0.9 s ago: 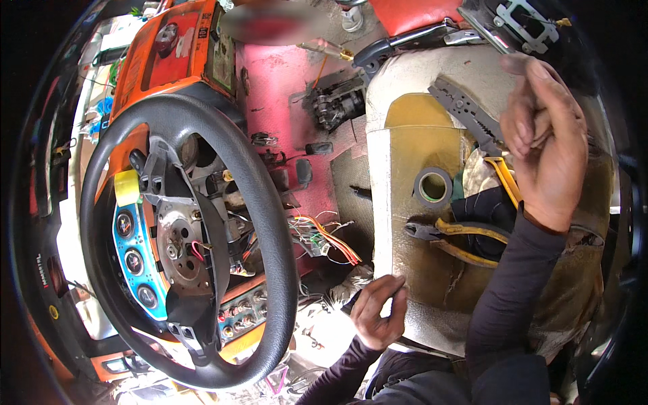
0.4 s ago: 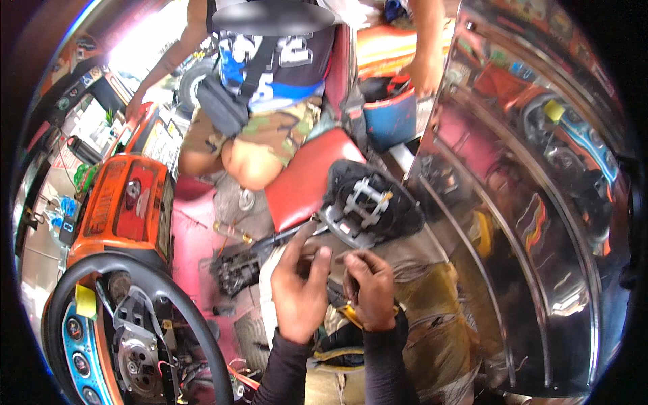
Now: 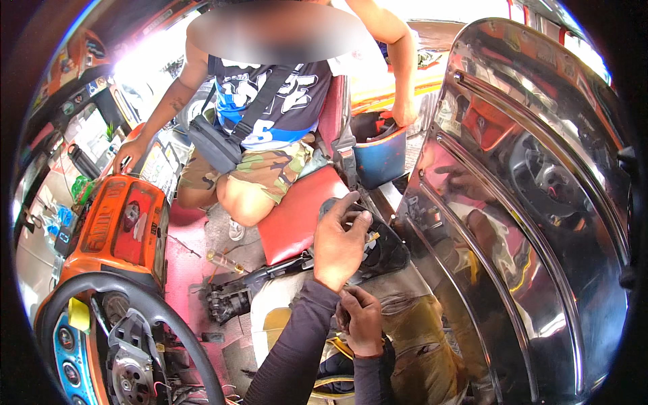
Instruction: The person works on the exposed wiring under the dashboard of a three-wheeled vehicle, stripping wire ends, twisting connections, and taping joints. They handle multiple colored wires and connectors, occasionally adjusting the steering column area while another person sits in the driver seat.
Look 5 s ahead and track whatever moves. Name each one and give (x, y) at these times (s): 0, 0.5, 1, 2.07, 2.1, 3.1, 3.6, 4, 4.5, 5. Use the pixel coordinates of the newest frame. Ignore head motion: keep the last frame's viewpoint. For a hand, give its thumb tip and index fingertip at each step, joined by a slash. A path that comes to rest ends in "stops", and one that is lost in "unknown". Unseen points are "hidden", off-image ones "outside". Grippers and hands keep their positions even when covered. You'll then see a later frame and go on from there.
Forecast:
black plastic steering column cover: (371, 127) (371, 127) (313, 148) (302, 303) (299, 306) outside (212, 403) (194, 395) (166, 404) (163, 404)
left hand: (366, 216)/(356, 199) (353, 213)/(341, 200) (287, 190)/(297, 183) (259, 308)/(272, 295) (257, 310)/(271, 298) outside outside outside outside outside
right hand: (341, 292)/(335, 297) (344, 291)/(338, 296) (356, 286)/(347, 292) (385, 301)/(358, 274) (384, 302)/(358, 273) outside/(270, 387) outside/(215, 390) (213, 372)/(210, 353) (191, 368)/(180, 361) (189, 370)/(182, 362)

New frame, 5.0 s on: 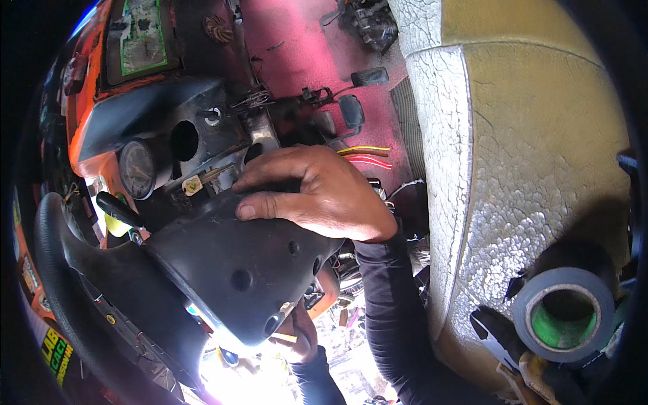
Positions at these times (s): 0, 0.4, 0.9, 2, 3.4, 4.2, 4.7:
black plastic steering column cover: (246, 265) (351, 250) (371, 247) (247, 252) (231, 247) (234, 247) (281, 242)
left hand: (278, 315)/(257, 294) (348, 306)/(314, 303) (389, 333)/(369, 326) (277, 324)/(272, 286) (258, 332)/(231, 287) (284, 322)/(256, 286) (351, 297)/(309, 284)
right hand: (247, 217)/(246, 192) (327, 121)/(289, 152) (317, 115)/(277, 140) (254, 203)/(249, 162) (256, 204)/(253, 167) (262, 189)/(264, 162) (305, 165)/(293, 142)

